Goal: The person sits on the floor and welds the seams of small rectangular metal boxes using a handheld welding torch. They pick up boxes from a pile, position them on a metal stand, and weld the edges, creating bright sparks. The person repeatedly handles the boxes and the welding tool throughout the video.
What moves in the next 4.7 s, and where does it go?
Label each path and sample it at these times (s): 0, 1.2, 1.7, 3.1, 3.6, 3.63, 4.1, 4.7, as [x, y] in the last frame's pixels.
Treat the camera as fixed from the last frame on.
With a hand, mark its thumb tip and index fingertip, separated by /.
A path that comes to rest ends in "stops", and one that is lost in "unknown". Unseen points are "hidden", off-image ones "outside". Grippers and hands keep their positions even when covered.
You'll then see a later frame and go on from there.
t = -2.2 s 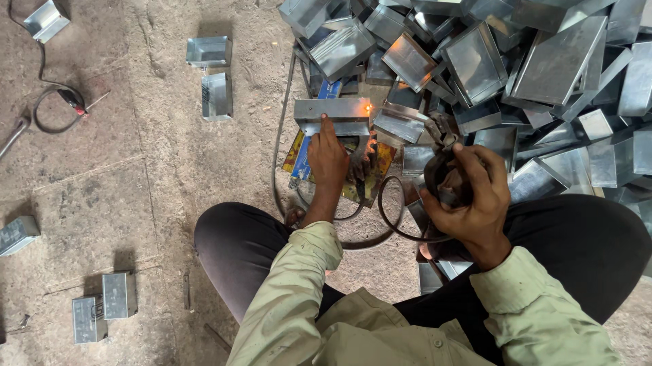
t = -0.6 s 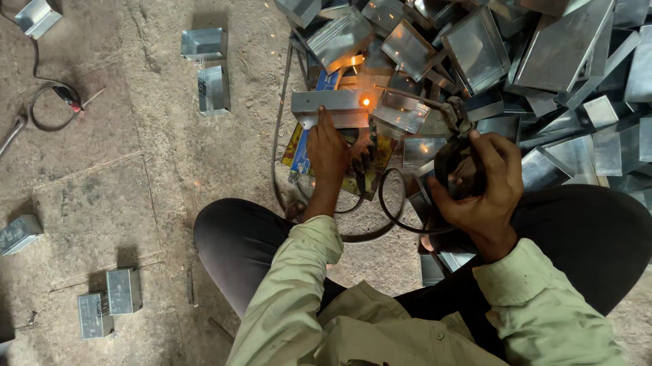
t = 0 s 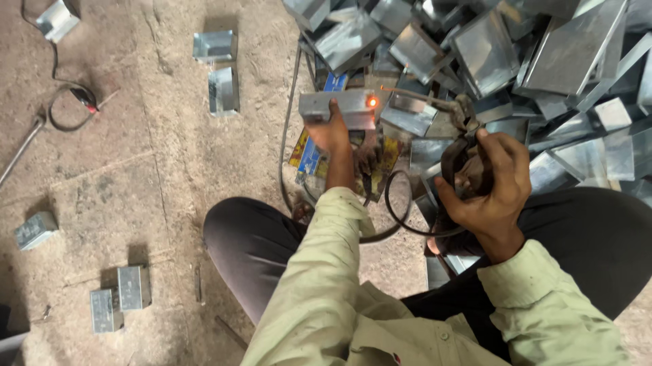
welding electrode holder with rod: [468, 147] [441, 166] [441, 162] [433, 160] [460, 156] [462, 156] [482, 152] [531, 138]
small galvanized metal box: [338, 110] [329, 130] [329, 130] [329, 130] [329, 130] [329, 130] [340, 114] [63, 286]
small dark welding glass: hidden [309, 88] [284, 95] [286, 97] hidden hidden hidden hidden
left hand: [333, 103]/[321, 113] [310, 93]/[320, 78] [292, 89]/[292, 78] [295, 90]/[296, 82] [299, 98]/[273, 68] [315, 111]/[288, 74] [329, 136]/[323, 113] [347, 160]/[345, 146]
right hand: [440, 175]/[483, 132] [423, 192]/[449, 150] [421, 189]/[452, 146] [419, 190]/[445, 146] [433, 183]/[476, 142] [434, 182]/[477, 142] [450, 179]/[497, 142] [486, 167]/[556, 129]

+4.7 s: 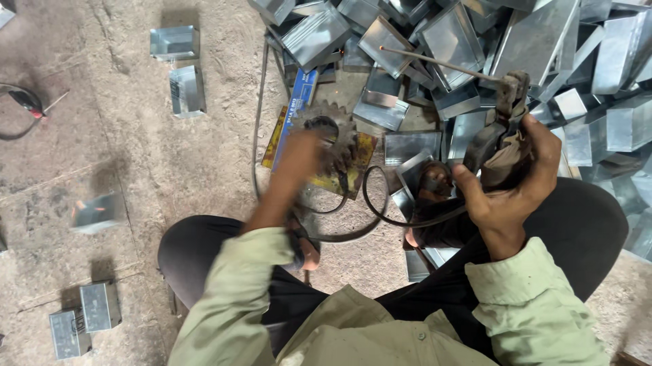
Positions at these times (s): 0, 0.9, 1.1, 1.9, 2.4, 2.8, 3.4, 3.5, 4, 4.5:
welding electrode holder with rod: [502, 134] [529, 127] [514, 135] [499, 151] [537, 163] [567, 186] [506, 135] [475, 142] [399, 130] [388, 127]
small galvanized metal box: [414, 171] [414, 171] [414, 171] [385, 159] [378, 155] [360, 142] [322, 116] [319, 111] [314, 119] [303, 106]
left hand: [318, 157]/[314, 142] [407, 201]/[413, 188] [405, 197]/[405, 193] [396, 185]/[393, 189] [395, 175]/[396, 178] [377, 177]/[384, 172] [307, 124]/[298, 108] [304, 130]/[292, 107] [284, 139]/[282, 109] [279, 122]/[273, 97]
right hand: [459, 164]/[526, 125] [481, 159]/[561, 126] [471, 168]/[550, 130] [463, 178]/[534, 134] [504, 192]/[576, 143] [539, 214]/[616, 166] [468, 158]/[542, 112] [442, 159]/[510, 117] [381, 159]/[408, 103] [371, 156]/[402, 104]

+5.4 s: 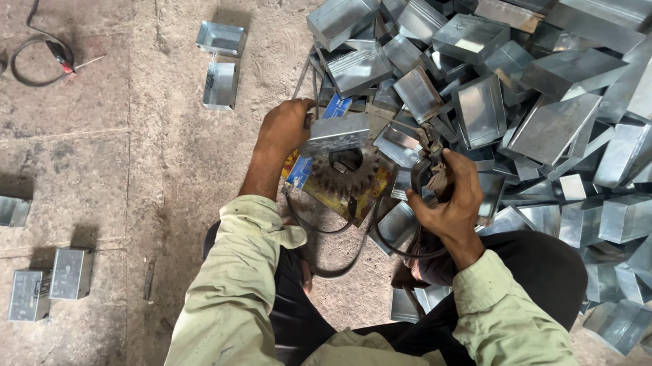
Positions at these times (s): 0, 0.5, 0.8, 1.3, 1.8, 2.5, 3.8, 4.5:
small galvanized metal box: [338, 133] [338, 131] [338, 131] [338, 131] [338, 131] [338, 131] [326, 117] [320, 113]
left hand: [305, 122]/[313, 105] [304, 114]/[309, 101] [305, 114]/[310, 100] [307, 115]/[312, 103] [307, 118]/[311, 106] [308, 117]/[310, 107] [326, 118]/[325, 124] [326, 114]/[328, 118]

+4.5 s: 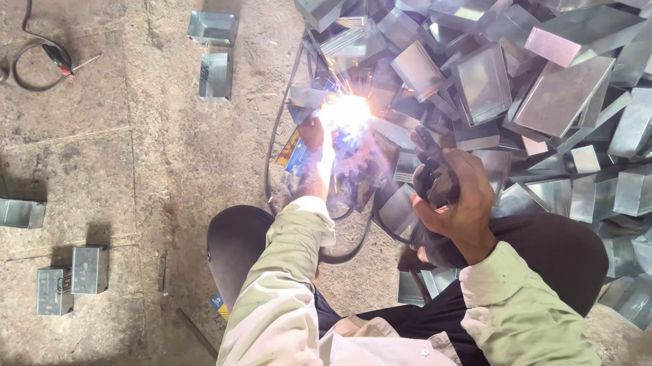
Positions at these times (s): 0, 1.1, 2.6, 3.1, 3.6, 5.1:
welding electrode holder with rod: [434, 169] [465, 166] [446, 165] [445, 166] [441, 169] [451, 168]
small galvanized metal box: [318, 105] [330, 125] [347, 133] [347, 133] [347, 133] [335, 127]
small dark welding glass: hidden hidden [327, 100] [316, 94] [313, 103] hidden
left hand: [324, 105]/[327, 108] [338, 124]/[337, 125] [330, 95]/[337, 70] [318, 92]/[323, 75] [319, 96]/[328, 83] [344, 142]/[336, 97]
right hand: [418, 192]/[445, 152] [439, 186]/[484, 147] [424, 191]/[460, 150] [427, 188]/[456, 149] [422, 192]/[456, 151] [427, 189]/[468, 152]

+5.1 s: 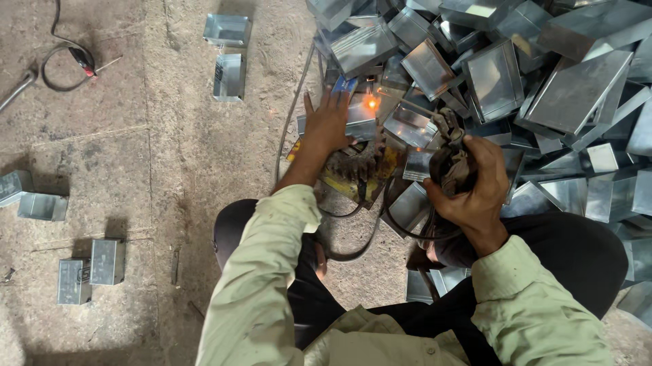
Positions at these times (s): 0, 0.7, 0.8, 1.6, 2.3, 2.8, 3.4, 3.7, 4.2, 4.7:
welding electrode holder with rod: [451, 155] [448, 158] [440, 159] [442, 163] [434, 159] [436, 160] [494, 135] [503, 138] [529, 120] [542, 111]
small galvanized metal box: [341, 120] [330, 103] [331, 106] [327, 99] [332, 106] [332, 107] [310, 128] [186, 163] [38, 227] [38, 227]
small galvanized metal box: [410, 208] [410, 208] [410, 208] [410, 208] [410, 208] [410, 208] [410, 208] [410, 208] [410, 208] [412, 193]
left hand: [350, 135]/[342, 90] [327, 105]/[322, 104] [327, 107]/[324, 106] [329, 106]/[330, 108] [327, 107]/[329, 108] [329, 104]/[327, 104] [304, 115]/[295, 116] [191, 151]/[169, 166] [400, 181]/[397, 175] [399, 202]/[397, 194]
right hand: [428, 177]/[467, 138] [428, 185]/[463, 142] [425, 185]/[455, 140] [426, 177]/[444, 144] [421, 185]/[446, 142] [425, 186]/[445, 147] [460, 158]/[493, 131] [471, 159]/[520, 124] [492, 144]/[556, 109] [502, 138]/[573, 108]

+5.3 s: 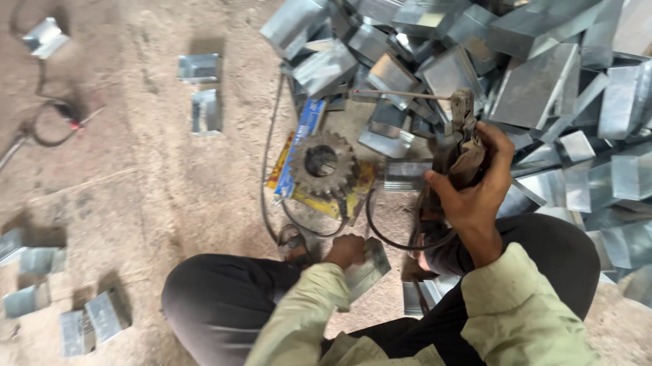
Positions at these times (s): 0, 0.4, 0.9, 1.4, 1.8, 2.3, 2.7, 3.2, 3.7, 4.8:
welding electrode holder with rod: [461, 144] [424, 165] [405, 180] [405, 187] [403, 185] [401, 189] [399, 192] [423, 170] [431, 179] [403, 180]
small galvanized metal box: [365, 269] [305, 185] [316, 146] [311, 148] [307, 149] [307, 149] [307, 149] [302, 151] [303, 146] [314, 150]
small dark welding glass: hidden hidden hidden [287, 122] [276, 115] [276, 112] [276, 115] hidden hidden [292, 112]
left hand: [360, 258]/[360, 249] [287, 185]/[289, 165] [308, 156]/[306, 133] [295, 127]/[291, 107] [280, 114]/[275, 95] [276, 113]/[269, 93] [278, 111]/[271, 93] [288, 140]/[291, 143] [309, 140]/[303, 135] [299, 118]/[301, 103]
right hand: [429, 170]/[481, 129] [399, 190]/[440, 147] [392, 208]/[418, 163] [391, 210]/[412, 167] [390, 211]/[411, 166] [389, 210]/[407, 169] [388, 211]/[401, 177] [404, 197]/[442, 155] [404, 199]/[440, 155] [388, 202]/[414, 161]

